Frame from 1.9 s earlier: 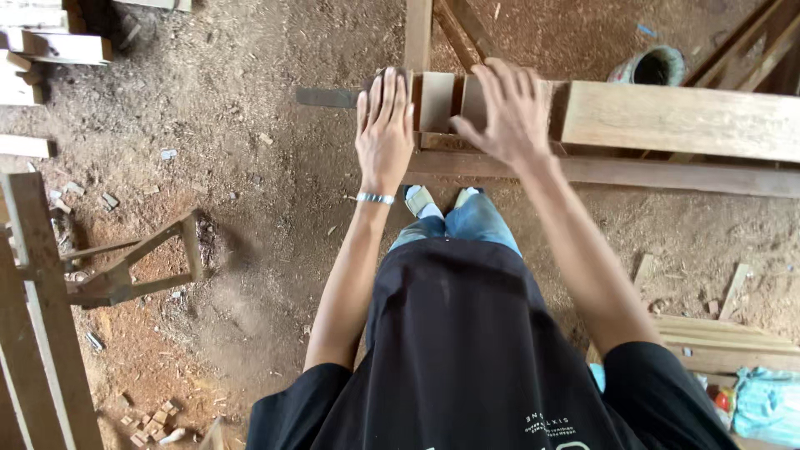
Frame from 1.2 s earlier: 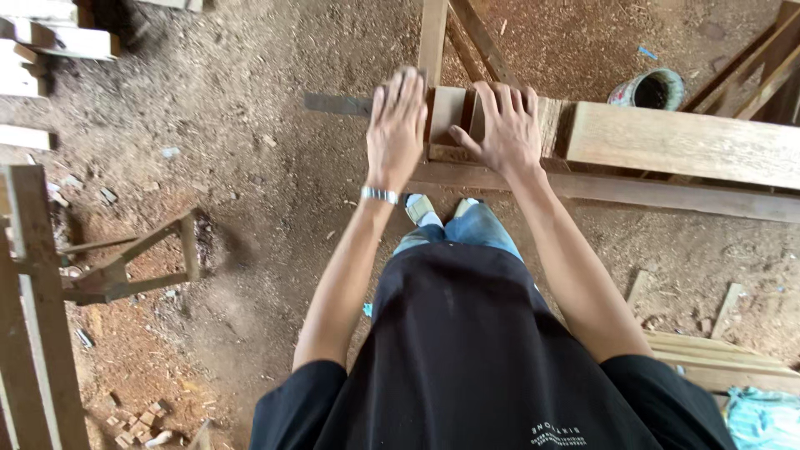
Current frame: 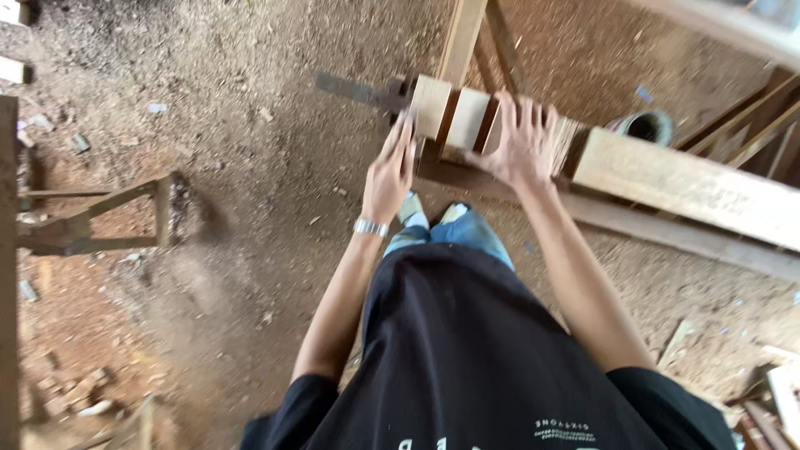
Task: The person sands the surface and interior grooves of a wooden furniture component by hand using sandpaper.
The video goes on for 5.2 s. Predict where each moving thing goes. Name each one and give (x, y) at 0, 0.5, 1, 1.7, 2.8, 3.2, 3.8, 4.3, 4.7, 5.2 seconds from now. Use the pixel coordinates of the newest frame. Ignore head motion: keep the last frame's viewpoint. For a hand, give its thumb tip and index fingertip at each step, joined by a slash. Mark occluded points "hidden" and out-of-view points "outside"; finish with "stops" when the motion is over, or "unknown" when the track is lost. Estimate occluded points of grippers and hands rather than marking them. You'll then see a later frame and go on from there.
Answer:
folded brown sandpaper: (405, 120) (384, 117) (389, 118) (379, 130) (404, 100) (401, 124) (431, 114) (434, 116) (441, 114) (440, 111)
left hand: (411, 140)/(408, 111) (387, 132)/(384, 107) (385, 124)/(385, 100) (385, 149)/(381, 119) (422, 118)/(417, 90) (421, 141)/(415, 112) (445, 133)/(447, 104) (444, 141)/(451, 113) (452, 139)/(456, 111) (455, 133)/(459, 104)
right hand: (461, 157)/(503, 89) (447, 154)/(482, 94) (447, 152)/(487, 90) (450, 152)/(490, 89) (457, 150)/(507, 86) (460, 149)/(507, 86) (464, 151)/(510, 87) stops

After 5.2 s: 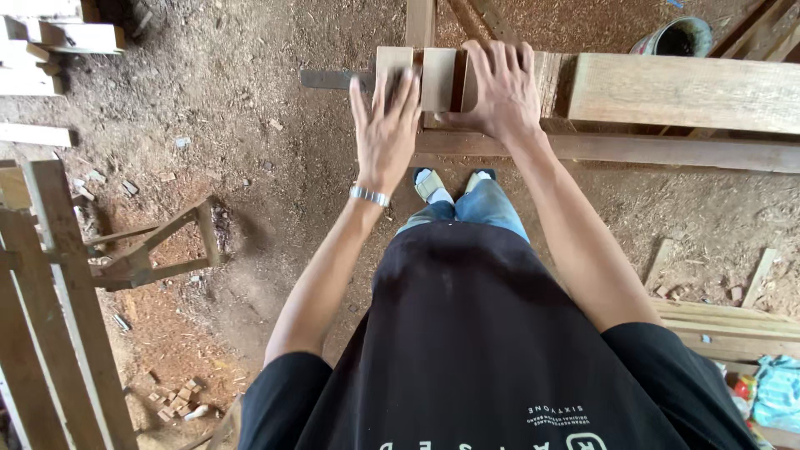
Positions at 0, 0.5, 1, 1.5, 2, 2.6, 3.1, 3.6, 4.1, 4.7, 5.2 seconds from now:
folded brown sandpaper: (399, 85) (397, 70) (399, 65) (404, 84) (410, 65) (412, 77) (408, 72) (407, 58) (404, 120) (366, 146) (439, 104)
left hand: (420, 104)/(417, 73) (417, 90)/(413, 59) (420, 88)/(414, 56) (422, 108)/(415, 79) (430, 86)/(423, 54) (429, 99)/(421, 67) (425, 96)/(417, 64) (426, 82)/(419, 52) (419, 143)/(413, 112) (354, 155)/(353, 141) (410, 122)/(418, 124)
right hand: (438, 123)/(474, 36) (439, 122)/(476, 35) (439, 127)/(474, 41) (447, 118)/(484, 37) (449, 124)/(488, 41) (450, 121)/(488, 37) (447, 123)/(483, 42) (453, 115)/(485, 46) (447, 128)/(481, 44) (447, 126)/(481, 44) (440, 103)/(434, 98)

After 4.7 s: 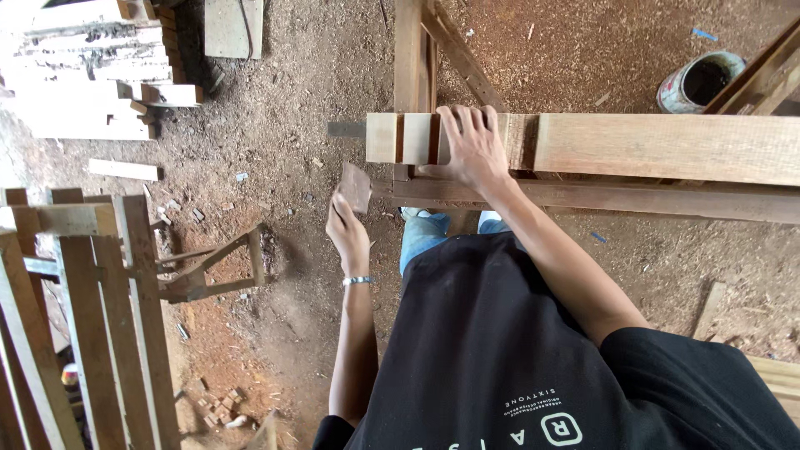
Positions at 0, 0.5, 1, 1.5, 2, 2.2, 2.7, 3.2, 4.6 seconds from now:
folded brown sandpaper: (355, 188) (408, 154) (441, 124) (367, 110) (387, 117) (385, 115) (400, 117) (381, 113) (384, 105)
left hand: (342, 195)/(347, 183) (383, 170)/(397, 170) (377, 123)/(367, 105) (393, 162)/(402, 144) (402, 167)/(405, 153) (401, 167)/(405, 156) (398, 165)/(403, 156) (392, 162)/(399, 154) (387, 160)/(398, 148)
right hand: (420, 172)/(447, 105) (403, 155)/(404, 150) (432, 128)/(442, 118) (370, 126)/(368, 102) (388, 129)/(395, 110) (386, 126)/(392, 111) (397, 124)/(406, 116) (378, 121)/(387, 118) (385, 107)/(397, 117)

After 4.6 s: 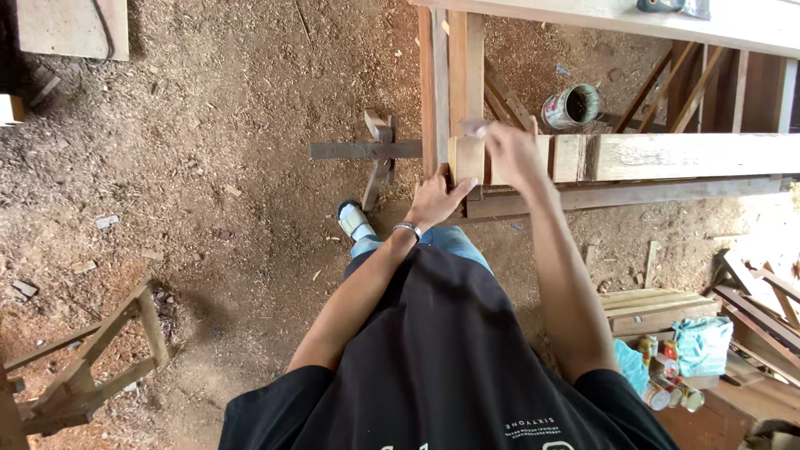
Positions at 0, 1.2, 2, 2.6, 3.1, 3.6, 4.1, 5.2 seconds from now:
folded brown sandpaper: (475, 129) (537, 155) (525, 182) (497, 159) (477, 157) (486, 152) (482, 149) (474, 184)
left hand: (473, 182)/(448, 165) (481, 179)/(464, 128) (477, 189)/(462, 121) (462, 189)/(446, 129) (447, 192)/(448, 135) (456, 175)/(455, 135) (453, 176)/(453, 130) (450, 186)/(440, 136)
right hand: (488, 132)/(486, 140) (547, 148)/(538, 135) (527, 175)/(532, 163) (484, 168)/(488, 142) (455, 176)/(472, 145) (449, 172)/(475, 137) (439, 178)/(473, 138) (431, 209)/(463, 166)

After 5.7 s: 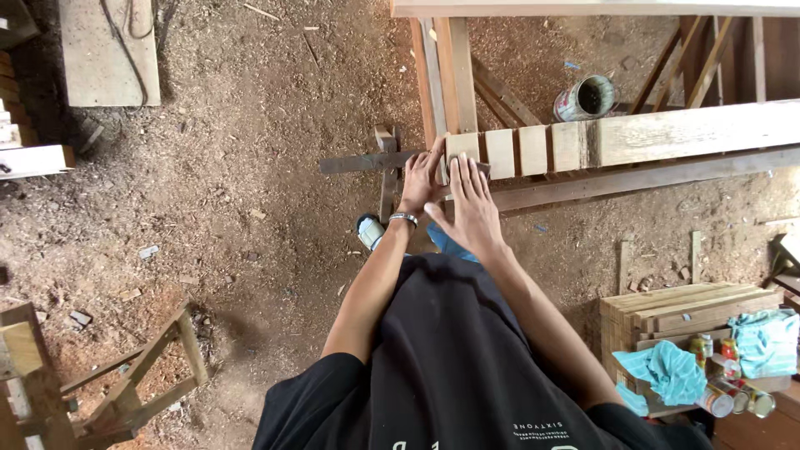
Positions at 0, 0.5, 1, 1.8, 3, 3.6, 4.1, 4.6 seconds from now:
folded brown sandpaper: (470, 170) (465, 170) (469, 159) (471, 161) (470, 123) (468, 128) (467, 130) (459, 127)
left hand: (454, 183)/(439, 136) (447, 178)/(442, 141) (441, 179)/(438, 134) (452, 172)/(435, 126) (445, 171)/(437, 124) (451, 166)/(440, 123) (452, 172)/(438, 122) (454, 178)/(445, 136)
right hand: (427, 203)/(458, 157) (425, 201)/(453, 156) (428, 190)/(458, 147) (431, 186)/(462, 144) (428, 155)/(461, 113) (423, 167)/(457, 124) (426, 166)/(460, 125) (437, 136)/(458, 109)

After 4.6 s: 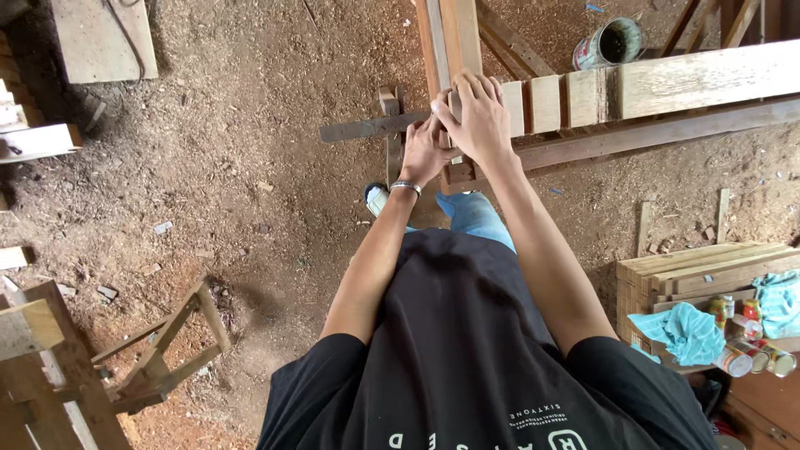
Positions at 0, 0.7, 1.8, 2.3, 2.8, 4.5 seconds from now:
folded brown sandpaper: (462, 95) (478, 89) (447, 132) (448, 98) (458, 101) (472, 97)
left hand: (462, 149)/(450, 104) (471, 154)/(439, 94) (436, 127)/(434, 107) (453, 108)/(448, 87) (471, 119)/(463, 94) (482, 123)/(477, 99)
right hand: (439, 106)/(461, 74) (474, 87)/(465, 93) (459, 119)/(454, 112) (524, 87)/(527, 67) (522, 89)/(522, 72) (554, 52)/(542, 45)

